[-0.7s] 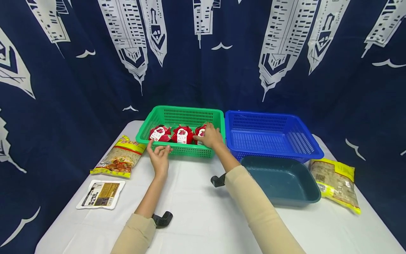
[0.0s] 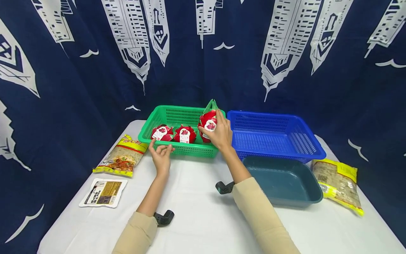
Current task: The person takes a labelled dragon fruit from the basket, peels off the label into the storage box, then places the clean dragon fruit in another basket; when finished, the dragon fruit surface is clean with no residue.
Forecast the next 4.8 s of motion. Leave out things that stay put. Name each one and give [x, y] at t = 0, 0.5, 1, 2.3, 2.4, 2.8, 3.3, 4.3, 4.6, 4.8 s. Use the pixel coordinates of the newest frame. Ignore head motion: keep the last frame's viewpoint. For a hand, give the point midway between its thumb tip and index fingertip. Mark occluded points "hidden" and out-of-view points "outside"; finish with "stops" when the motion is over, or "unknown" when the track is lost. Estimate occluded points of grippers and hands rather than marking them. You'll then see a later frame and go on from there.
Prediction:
red dragon fruit with green scales: [209, 125] [209, 152] [212, 198] [210, 187] [209, 183] [206, 178] [201, 176] stops
white fruit label sticker: [209, 127] [215, 161] [216, 200] [217, 190] [218, 186] [215, 179] [209, 175] [205, 174] stops
left hand: [167, 141] [167, 141] [167, 142] [167, 142] [167, 142] [166, 142] [192, 152] [208, 173] stops
right hand: [212, 118] [212, 148] [210, 191] [223, 184] [223, 182] [220, 178] [214, 175] [219, 170] [218, 171] [216, 172]

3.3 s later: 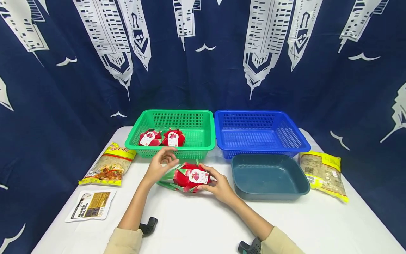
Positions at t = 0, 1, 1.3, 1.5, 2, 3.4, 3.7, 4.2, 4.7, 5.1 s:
white fruit label sticker: [199, 176] [195, 176] [195, 175] [195, 176] [195, 176] [249, 180] stops
left hand: [181, 155] [198, 175] [198, 175] [198, 176] [198, 175] [198, 174] [198, 174] [198, 174] [196, 175] [189, 179]
right hand: [204, 176] [208, 170] [207, 172] [206, 173] [208, 173] [252, 173] [250, 178] [250, 176] [252, 173] [285, 138]

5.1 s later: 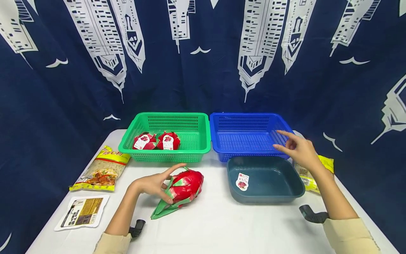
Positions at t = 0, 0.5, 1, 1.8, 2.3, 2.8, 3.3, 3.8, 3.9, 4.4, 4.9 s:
red dragon fruit with green scales: [185, 188] [186, 188] [202, 162] [241, 121] [240, 134] [246, 135] [258, 135] [265, 135] stops
left hand: [184, 183] [186, 183] [201, 158] [244, 119] [244, 130] [249, 131] [263, 132] [269, 133] [268, 132] [258, 107] [144, 124]
right hand: [280, 140] [296, 142] [295, 143] [295, 143] [295, 143] [295, 144] [295, 144] [295, 143] [295, 143] [295, 143] [279, 141]

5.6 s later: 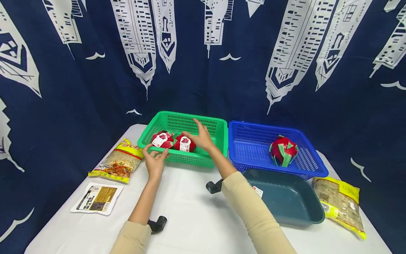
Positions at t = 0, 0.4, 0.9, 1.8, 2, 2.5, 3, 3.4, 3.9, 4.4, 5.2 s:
red dragon fruit with green scales: [185, 143] [185, 142] [193, 137] [209, 205] [207, 202] [200, 185] [197, 186] [199, 185] [197, 184] [197, 184] [200, 187]
white fruit label sticker: [185, 144] [184, 144] [193, 138] [215, 211] [212, 208] [210, 187] [207, 187] [205, 186] [205, 185] [205, 186] [207, 191]
left hand: [163, 146] [163, 146] [164, 146] [163, 148] [163, 147] [164, 147] [186, 151] [206, 183] [205, 182] [205, 182] [208, 185]
right hand: [193, 125] [187, 138] [196, 130] [212, 201] [209, 200] [215, 184] [213, 185] [212, 183] [217, 183] [217, 185] [218, 193]

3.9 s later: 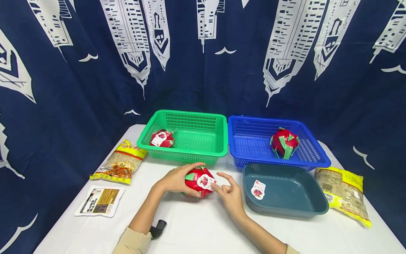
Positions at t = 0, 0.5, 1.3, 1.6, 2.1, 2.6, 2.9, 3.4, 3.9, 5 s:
red dragon fruit with green scales: [199, 181] [199, 181] [202, 184] [203, 184] [203, 183] [203, 182] [203, 182] [203, 182] [200, 182] [249, 123]
white fruit label sticker: [206, 182] [206, 183] [209, 187] [242, 178] [280, 195] [273, 192] stops
left hand: [207, 179] [207, 179] [210, 181] [210, 181] [210, 180] [209, 180] [209, 179] [209, 179] [204, 177] [241, 122]
right hand: [219, 179] [219, 181] [221, 189] [258, 178] [288, 185] [277, 185] [274, 190] [274, 192] [283, 183] [319, 156]

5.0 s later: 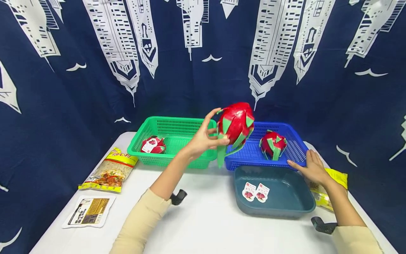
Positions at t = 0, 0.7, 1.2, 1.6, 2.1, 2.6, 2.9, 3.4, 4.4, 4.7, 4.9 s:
red dragon fruit with green scales: [235, 126] [247, 130] [242, 143] stops
red dragon fruit with green scales: [154, 146] [154, 146] [154, 146] [154, 146] [154, 146] [154, 146] [154, 146] [154, 146] [152, 145] [155, 144] [160, 138]
left hand: [228, 125] [251, 129] [246, 140] [246, 138] [240, 128] [162, 127] [138, 150] [146, 150] stops

